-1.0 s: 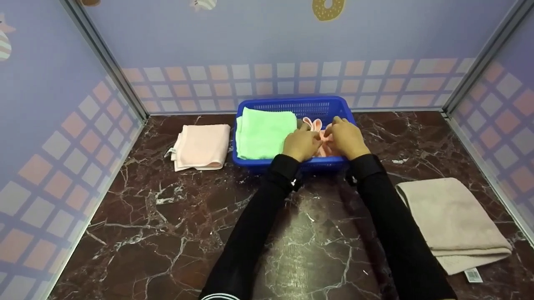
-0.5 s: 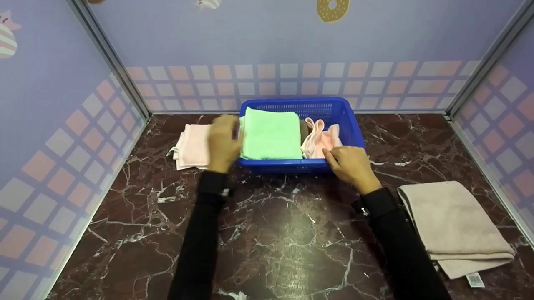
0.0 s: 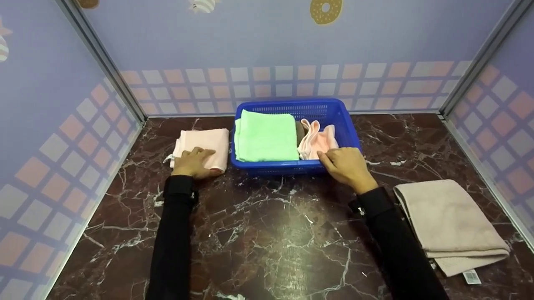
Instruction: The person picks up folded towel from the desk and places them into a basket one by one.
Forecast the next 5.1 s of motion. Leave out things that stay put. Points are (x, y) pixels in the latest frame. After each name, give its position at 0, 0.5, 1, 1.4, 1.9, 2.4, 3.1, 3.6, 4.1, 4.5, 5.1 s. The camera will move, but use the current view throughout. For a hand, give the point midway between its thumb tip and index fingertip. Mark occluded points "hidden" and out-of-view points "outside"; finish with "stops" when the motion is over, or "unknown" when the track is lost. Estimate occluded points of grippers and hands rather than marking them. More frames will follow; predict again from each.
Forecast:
folded pale pink towel: (203, 150) (206, 198) (242, 208) (296, 206) (299, 207) (301, 208) (323, 159) (325, 128) (323, 137) stops
left hand: (215, 159) (212, 197) (244, 217) (299, 216) (285, 201) (290, 205) (311, 157) (312, 133) (314, 145) (317, 137) (283, 160)
right hand: (323, 157) (323, 156) (323, 157) (322, 157) (319, 169) (306, 200) (326, 157) (331, 128) (329, 143) (329, 142) (350, 136)

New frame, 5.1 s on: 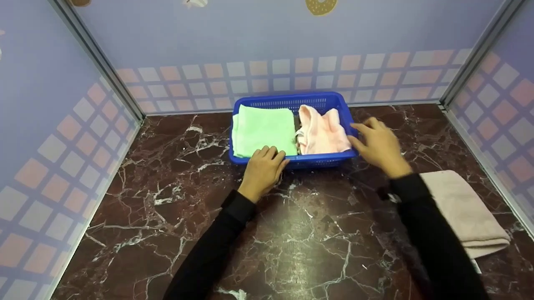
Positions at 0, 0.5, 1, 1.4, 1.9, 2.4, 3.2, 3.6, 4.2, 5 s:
folded beige towel with tag: (460, 214) (447, 216) (399, 210) (352, 213) (340, 213) (337, 214) (345, 197) (334, 133) (321, 128) (317, 129)
left hand: (282, 155) (283, 155) (283, 155) (283, 155) (283, 155) (314, 189) (324, 178) (313, 127) (307, 127) (304, 131)
right hand: (349, 129) (437, 189) (391, 182) (348, 184) (342, 187) (340, 191) (345, 174) (340, 118) (329, 121) (323, 130)

